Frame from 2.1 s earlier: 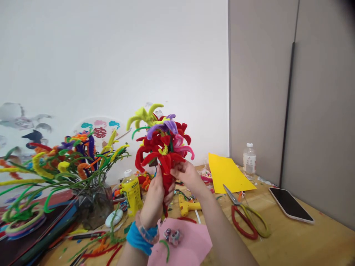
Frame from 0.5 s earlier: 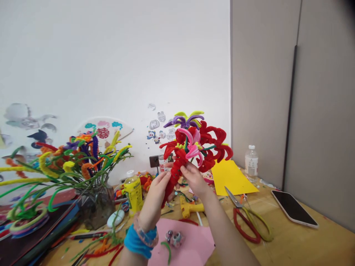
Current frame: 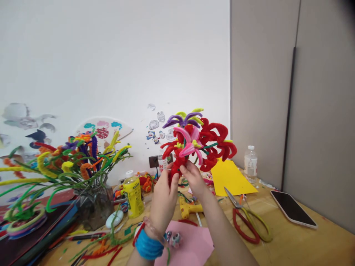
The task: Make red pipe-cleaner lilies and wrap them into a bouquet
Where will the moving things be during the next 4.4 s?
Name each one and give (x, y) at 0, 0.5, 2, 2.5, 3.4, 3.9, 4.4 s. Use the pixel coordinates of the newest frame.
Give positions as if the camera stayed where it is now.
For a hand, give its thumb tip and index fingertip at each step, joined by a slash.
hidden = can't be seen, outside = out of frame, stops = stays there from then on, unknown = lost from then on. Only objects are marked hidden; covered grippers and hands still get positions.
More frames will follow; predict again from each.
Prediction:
multicolored pipe-cleaner lily bouquet: (189, 149) (179, 147) (179, 145) (178, 148) (184, 149) (177, 150) (161, 153)
left hand: (175, 173)/(177, 171) (171, 171)/(175, 171) (169, 170)/(174, 170) (171, 173)/(171, 167) (171, 173)/(174, 168) (178, 174)/(175, 171) (173, 172)/(171, 165)
right hand: (179, 165)/(172, 161) (172, 171)/(165, 162) (176, 167)/(164, 167) (177, 163)/(171, 161) (178, 164)/(172, 160) (178, 165)/(171, 161) (175, 167)/(173, 162)

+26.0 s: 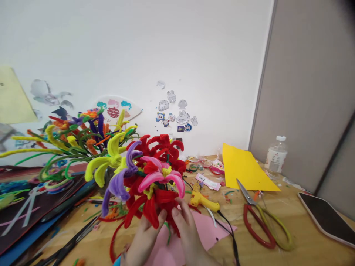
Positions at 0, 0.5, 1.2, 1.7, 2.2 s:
left hand: (167, 210)/(167, 200) (167, 211)/(168, 202) (155, 204)/(155, 193) (157, 204)/(159, 194) (165, 205)/(167, 193)
right hand: (174, 208)/(169, 204) (174, 208)/(169, 205) (166, 220)/(170, 197) (169, 220)/(166, 201) (173, 214)/(170, 199)

